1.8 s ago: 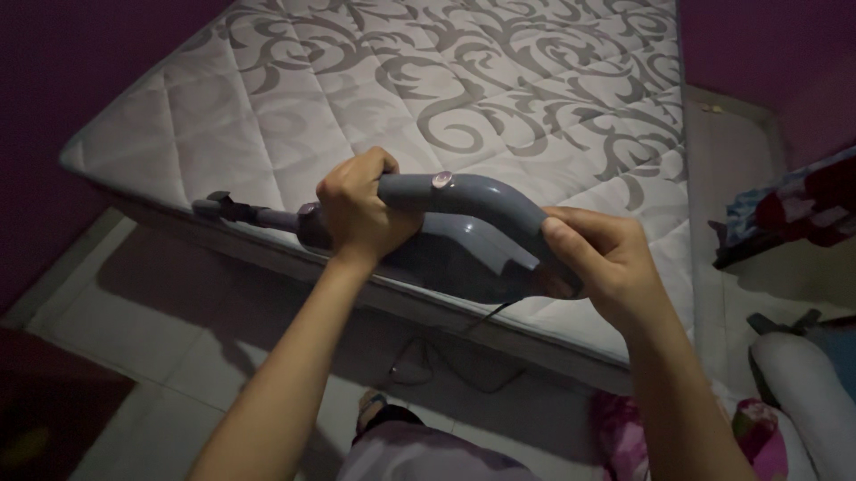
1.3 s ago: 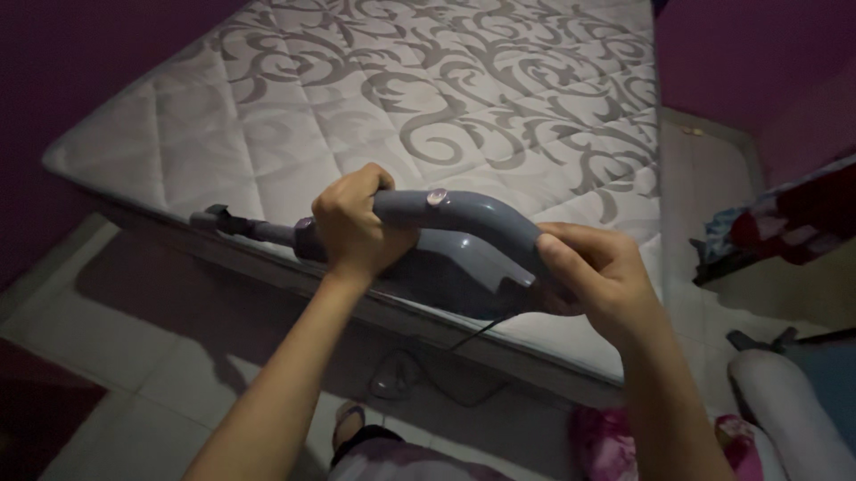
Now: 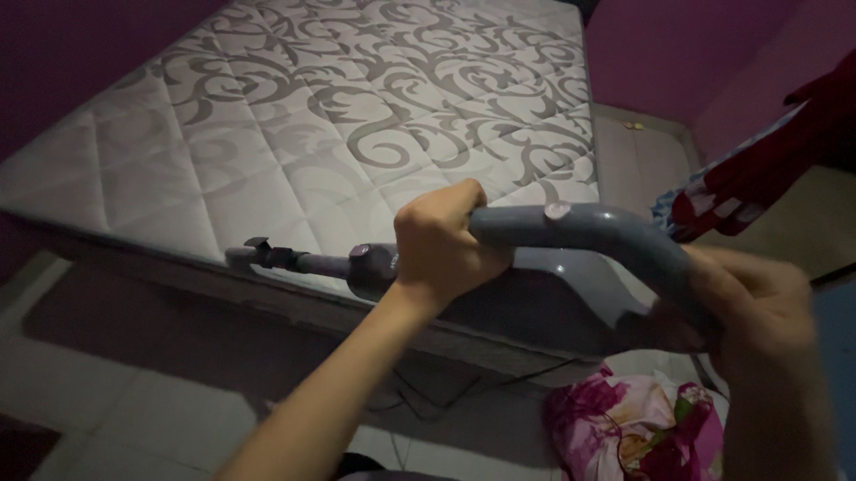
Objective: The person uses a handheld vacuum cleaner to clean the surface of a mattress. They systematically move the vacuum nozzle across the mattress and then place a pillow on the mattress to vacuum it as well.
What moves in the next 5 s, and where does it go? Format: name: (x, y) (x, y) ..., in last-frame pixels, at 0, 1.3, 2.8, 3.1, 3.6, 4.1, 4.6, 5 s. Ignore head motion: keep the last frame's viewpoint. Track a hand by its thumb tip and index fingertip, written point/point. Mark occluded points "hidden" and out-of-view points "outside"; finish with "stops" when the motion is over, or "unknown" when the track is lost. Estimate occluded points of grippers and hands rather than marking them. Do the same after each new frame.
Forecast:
gray handheld vacuum cleaner: (515, 283) (438, 228) (376, 190) (382, 195) (354, 206) (366, 208) (344, 197) (355, 169)
left hand: (509, 222)/(477, 221) (458, 175)/(420, 167) (387, 158)/(371, 145) (394, 166)/(375, 145) (365, 172)/(346, 157) (377, 173)/(354, 156) (352, 171)/(329, 157) (372, 142)/(345, 125)
right hand: (707, 262)/(661, 275) (601, 243)/(570, 232) (431, 217)/(431, 206) (468, 226)/(467, 211) (437, 241)/(438, 228) (460, 238)/(464, 224) (409, 233)/(416, 215) (436, 199)/(441, 186)

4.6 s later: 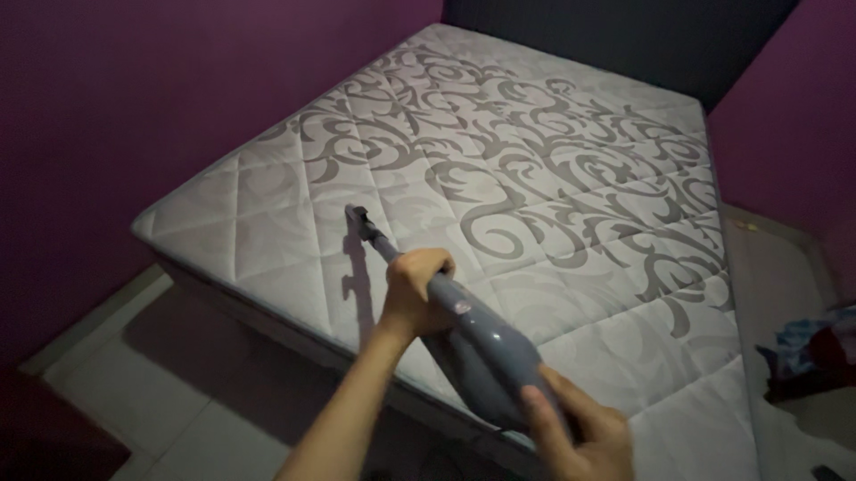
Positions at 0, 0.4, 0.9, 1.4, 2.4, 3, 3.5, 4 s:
gray handheld vacuum cleaner: (455, 327) (472, 299) (456, 279) (466, 281) (463, 261) (495, 278) (520, 257) (528, 181)
left hand: (465, 295)/(443, 277) (493, 268)/(466, 245) (470, 273)/(476, 243) (462, 267)/(483, 248) (429, 287)/(411, 267) (429, 299)/(417, 288) (442, 293)/(421, 278) (480, 224)/(484, 163)
right hand: (530, 393)/(536, 366) (571, 362)/(572, 340) (523, 328)/(519, 318) (523, 321)/(516, 314) (556, 294)/(538, 321) (587, 314)/(589, 330) (613, 285)/(622, 304) (628, 160)/(639, 178)

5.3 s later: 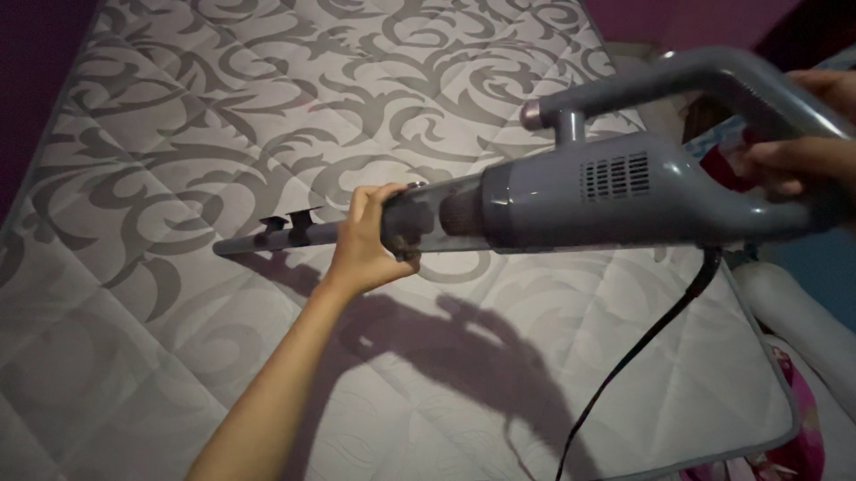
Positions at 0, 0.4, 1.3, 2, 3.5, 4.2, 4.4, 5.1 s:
gray handheld vacuum cleaner: (508, 207) (507, 215) (489, 328) (487, 320) (640, 308) stops
left hand: (413, 254)/(402, 185) (417, 259)/(401, 195) (426, 344)/(425, 302) (440, 341)/(429, 291) outside/(855, 428) outside outside outside
right hand: (758, 152)/(765, 95) (734, 178)/(742, 146) (595, 311)/(603, 300) (570, 311)/(592, 272) outside outside outside outside

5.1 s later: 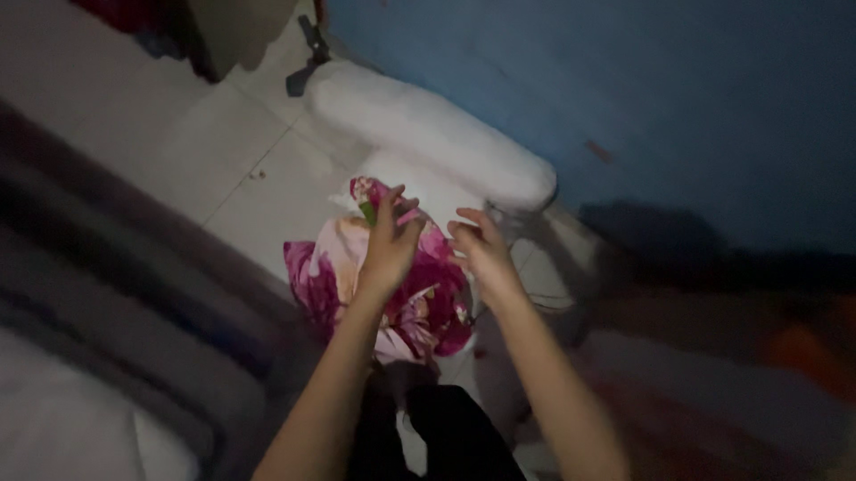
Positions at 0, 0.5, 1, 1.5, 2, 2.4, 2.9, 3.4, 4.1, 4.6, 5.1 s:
white bolster pillow: (431, 131) (431, 131) (431, 131) (447, 146) (540, 133) (316, 91) outside outside hidden outside outside
left hand: (420, 219)/(403, 188) (441, 204)/(432, 183) (445, 202)/(435, 189) (411, 210)/(402, 213) (384, 90)/(409, 96) (198, 39)/(223, 33) outside unknown
right hand: (456, 228)/(458, 214) (480, 219)/(494, 205) (499, 219)/(511, 172) (478, 177)/(478, 176) (546, 156)/(536, 169) (497, 139)/(499, 143) (31, 178)/(2, 170) outside unknown

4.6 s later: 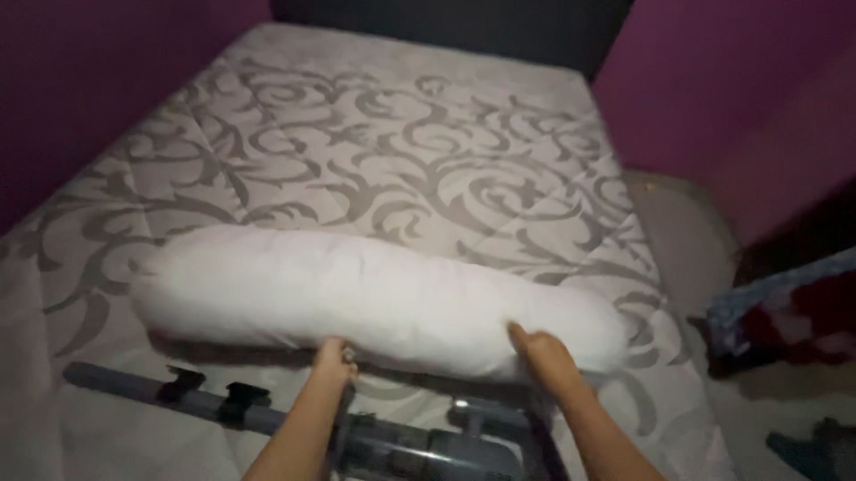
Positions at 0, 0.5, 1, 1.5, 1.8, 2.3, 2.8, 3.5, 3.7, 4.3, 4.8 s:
gray handheld vacuum cleaner: (408, 452) (408, 452) (415, 455) outside outside outside outside outside outside outside outside
white bolster pillow: (381, 301) (383, 307) (372, 342) stops
left hand: (338, 331)/(343, 330) (323, 330)/(300, 332) (322, 370)/(314, 354) (320, 441)/(310, 423) (334, 432)/(323, 413) (359, 451)/(360, 442) (311, 457)/(285, 448) (324, 341)/(345, 344) (340, 339)/(359, 350) (357, 339)/(374, 349) (372, 334)/(395, 348)
right hand: (516, 340)/(514, 329) (519, 368)/(523, 355) (484, 421)/(479, 385) (479, 456)/(487, 434) (497, 478)/(491, 468) outside outside outside outside outside outside

